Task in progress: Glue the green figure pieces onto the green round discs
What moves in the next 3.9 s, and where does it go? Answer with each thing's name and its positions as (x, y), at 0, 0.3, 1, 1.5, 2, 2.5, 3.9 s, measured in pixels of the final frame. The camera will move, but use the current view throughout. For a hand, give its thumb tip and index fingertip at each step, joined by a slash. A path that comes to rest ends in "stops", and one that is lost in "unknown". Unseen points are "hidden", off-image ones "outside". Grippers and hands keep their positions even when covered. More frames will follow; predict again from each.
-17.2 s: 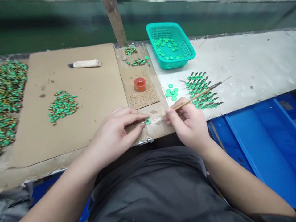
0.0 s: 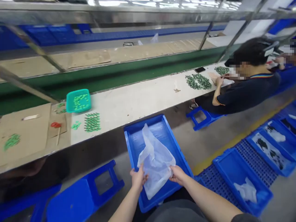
thin white liner sheet: (156, 163) (155, 153) (154, 148) (154, 148) (153, 152) (154, 151) (154, 146)
large blue plastic tray: (156, 160) (151, 156) (149, 151) (149, 146) (149, 149) (150, 152) (150, 144)
left hand: (142, 162)/(141, 166) (141, 152)/(139, 154) (147, 144)/(146, 136) (143, 140)/(143, 129) (143, 141)/(145, 131) (142, 142)/(140, 132) (145, 139)/(141, 128)
right hand: (165, 163)/(164, 166) (164, 165)/(164, 167) (157, 160)/(161, 157) (164, 167)/(173, 162) (167, 168)/(174, 163) (160, 170)/(166, 161) (166, 165)/(177, 160)

